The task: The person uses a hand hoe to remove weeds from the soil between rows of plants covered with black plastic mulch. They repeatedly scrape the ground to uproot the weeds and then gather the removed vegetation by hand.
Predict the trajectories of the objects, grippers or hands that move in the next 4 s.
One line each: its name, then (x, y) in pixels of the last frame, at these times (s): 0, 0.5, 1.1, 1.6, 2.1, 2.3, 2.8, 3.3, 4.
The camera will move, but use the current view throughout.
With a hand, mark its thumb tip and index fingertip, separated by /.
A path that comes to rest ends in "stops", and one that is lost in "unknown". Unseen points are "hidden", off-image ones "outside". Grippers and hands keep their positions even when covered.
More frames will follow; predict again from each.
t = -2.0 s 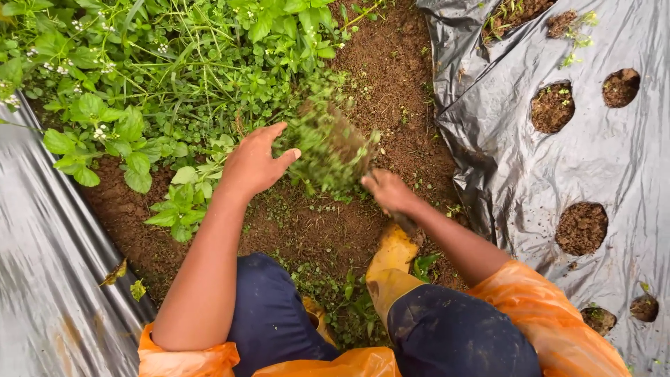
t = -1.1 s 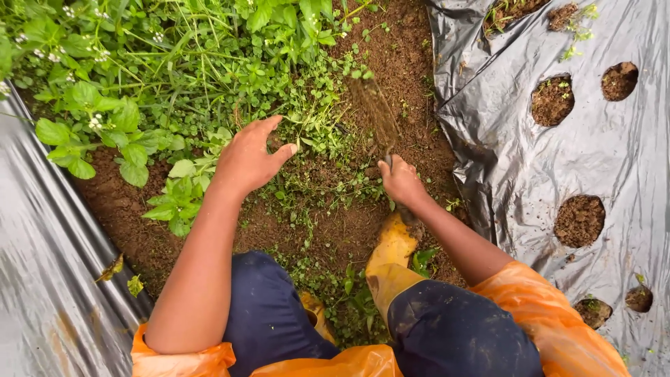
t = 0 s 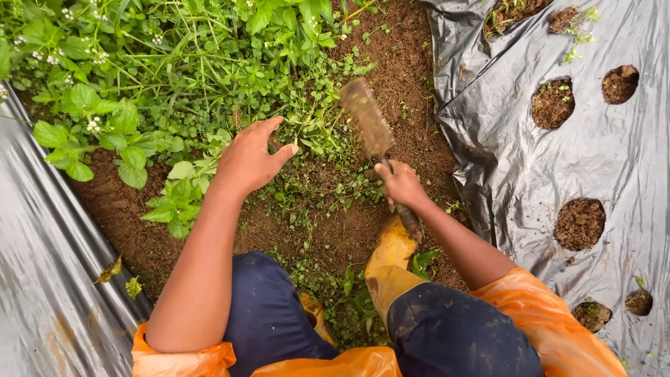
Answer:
hand hoe with flat rectangular blade: (374, 132) (385, 104) (381, 101) (359, 131) (369, 129) (377, 124) (372, 156) (394, 152) (385, 153)
right hand: (379, 168)/(382, 172) (379, 136)/(377, 147) (375, 138)/(375, 146) (368, 164)/(370, 171) (366, 168)/(371, 175) (376, 165)/(381, 171) (385, 196)/(389, 197) (400, 205)/(406, 205) (387, 198)/(396, 201)

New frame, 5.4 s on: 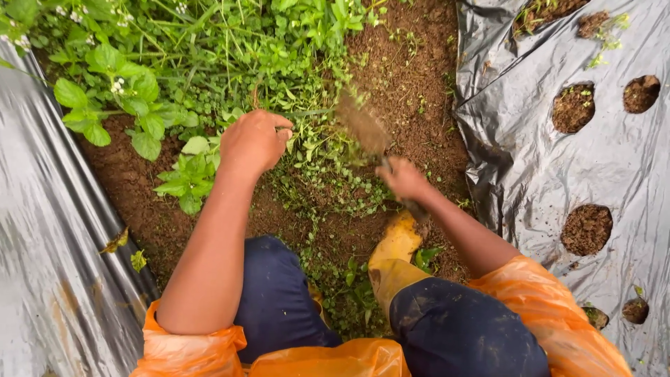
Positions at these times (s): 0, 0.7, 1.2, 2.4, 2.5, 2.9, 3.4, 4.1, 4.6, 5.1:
hand hoe with flat rectangular blade: (370, 134) (363, 152) (398, 113) (408, 39) (407, 53) (393, 72) (383, 71) (372, 79) (376, 69) (363, 105)
left hand: (284, 132)/(291, 131) (282, 134)/(281, 122) (289, 139)/(285, 125) (306, 114)/(305, 107) (305, 109)/(307, 112) (297, 110)/(299, 108) (276, 142)/(282, 136) (293, 147)/(298, 148) (301, 149)/(299, 141) (296, 156)/(299, 143)
right hand: (382, 171)/(384, 173) (384, 186)/(386, 189) (394, 152)/(396, 161) (416, 72)/(425, 78) (413, 83)/(421, 90) (403, 102)/(395, 121) (390, 100)/(395, 110) (381, 112)/(385, 121) (380, 110)/(386, 118) (381, 141)/(385, 144)

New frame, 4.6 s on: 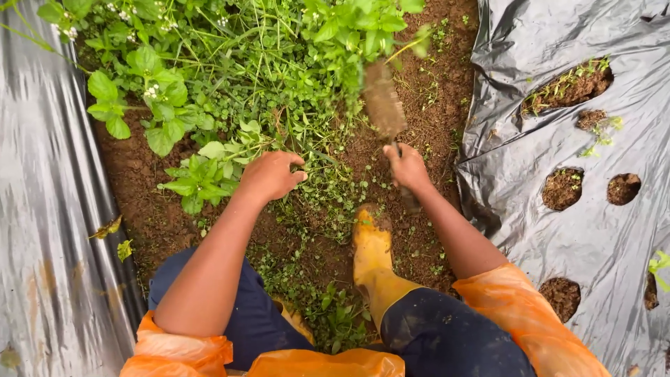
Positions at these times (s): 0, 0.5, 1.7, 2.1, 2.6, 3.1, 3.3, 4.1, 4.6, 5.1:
hand hoe with flat rectangular blade: (387, 111) (369, 140) (362, 145) (371, 141) (378, 141) (386, 126) (372, 142) (367, 156) (368, 184) (360, 182)
left hand: (303, 176)/(302, 166) (296, 181)/(301, 169) (295, 187)/(302, 172) (292, 189)/(299, 173) (289, 190)/(298, 172) (292, 189)/(299, 173) (292, 188)/(299, 172) (287, 186)/(297, 169) (322, 168)/(337, 144) (377, 248)/(382, 210)
right hand: (384, 149)/(388, 157) (379, 178)/(382, 180) (381, 186)/(380, 182) (386, 178)/(384, 173) (390, 186)/(390, 180) (385, 175)/(385, 172) (387, 184)/(385, 177) (392, 195)/(389, 192) (404, 231)/(398, 228) (387, 240)/(383, 235)

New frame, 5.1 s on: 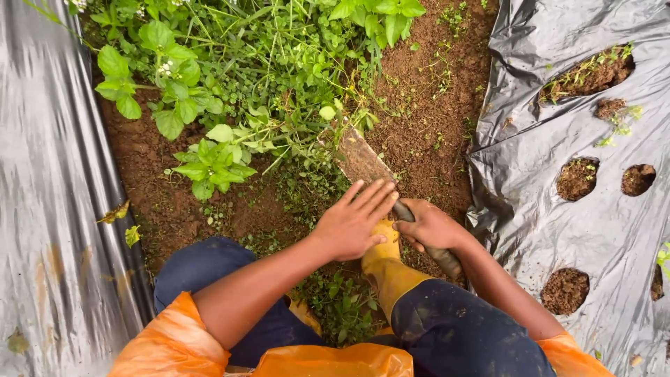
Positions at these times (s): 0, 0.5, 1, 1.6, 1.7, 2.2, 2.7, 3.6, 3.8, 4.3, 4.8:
hand hoe with flat rectangular blade: (372, 171) (376, 181) (372, 179) (422, 121) (429, 101) (406, 63) (432, 38) (397, 66) (414, 53) (412, 88) (418, 81)
left hand: (391, 237)/(395, 198) (364, 206)/(360, 168) (366, 188)/(352, 144) (298, 160)/(283, 124) (283, 158)/(272, 128) (254, 136)/(250, 138) (249, 120)/(251, 113) (257, 130)/(256, 122) (255, 130)/(256, 120) (256, 129)/(255, 121) (263, 130)/(263, 121)
right hand: (399, 229)/(395, 225) (406, 232)/(398, 227) (402, 232)/(396, 225) (421, 159)/(419, 168) (423, 139)/(418, 147) (407, 93)/(400, 104) (421, 75)/(409, 89) (403, 95)/(402, 105) (406, 86)/(402, 100) (406, 128)/(413, 129) (413, 127)/(419, 125)

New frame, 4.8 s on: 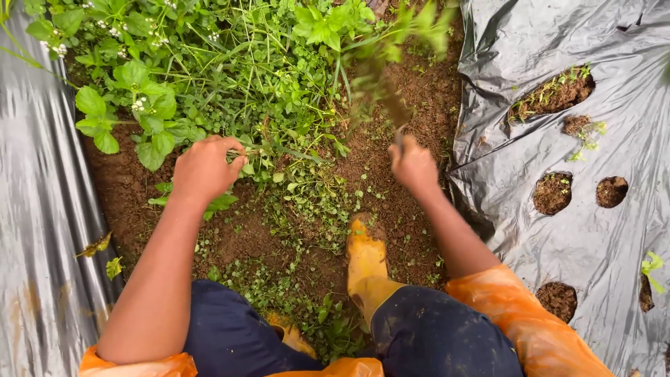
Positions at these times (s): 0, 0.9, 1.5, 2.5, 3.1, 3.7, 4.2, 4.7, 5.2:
hand hoe with flat rectangular blade: (394, 107) (428, 105) (400, 118) (397, 62) (379, 63) (371, 62) (362, 82) (354, 101) (363, 111)
right hand: (392, 150)/(398, 148) (415, 145)/(423, 142) (402, 156)/(401, 158) (397, 91)/(387, 100) (380, 91)/(371, 100) (376, 93)/(368, 102) (367, 116)/(364, 120) (362, 126)/(358, 135) (371, 139)/(368, 142)

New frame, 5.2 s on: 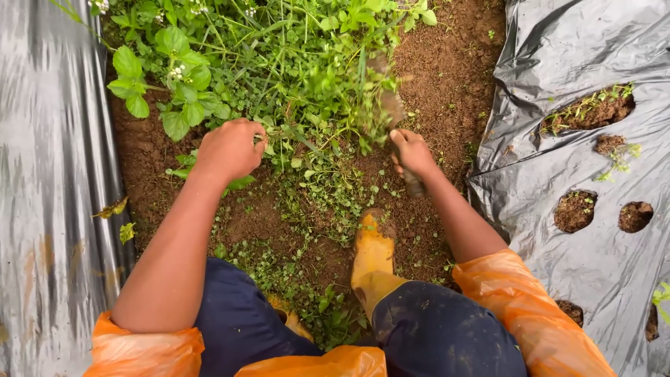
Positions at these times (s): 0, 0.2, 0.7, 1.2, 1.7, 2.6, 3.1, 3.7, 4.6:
hand hoe with flat rectangular blade: (389, 105) (389, 107) (386, 114) (395, 156) (396, 157) (415, 160) (405, 167) (411, 131) (423, 76)
left hand: (259, 145)/(265, 140) (264, 148)/(267, 143) (264, 148)/(266, 146) (260, 146)/(264, 142) (258, 148)/(263, 143) (263, 157)/(264, 149) (260, 155)/(265, 146) (254, 155)/(257, 151) (264, 153)/(267, 151)
right hand: (394, 135)/(390, 138) (377, 154)/(374, 157) (385, 144)/(379, 144) (401, 194)/(412, 176) (407, 192)/(408, 189) (421, 196)/(417, 197) (411, 204)/(404, 208) (412, 162)/(404, 172) (420, 105)/(410, 115)

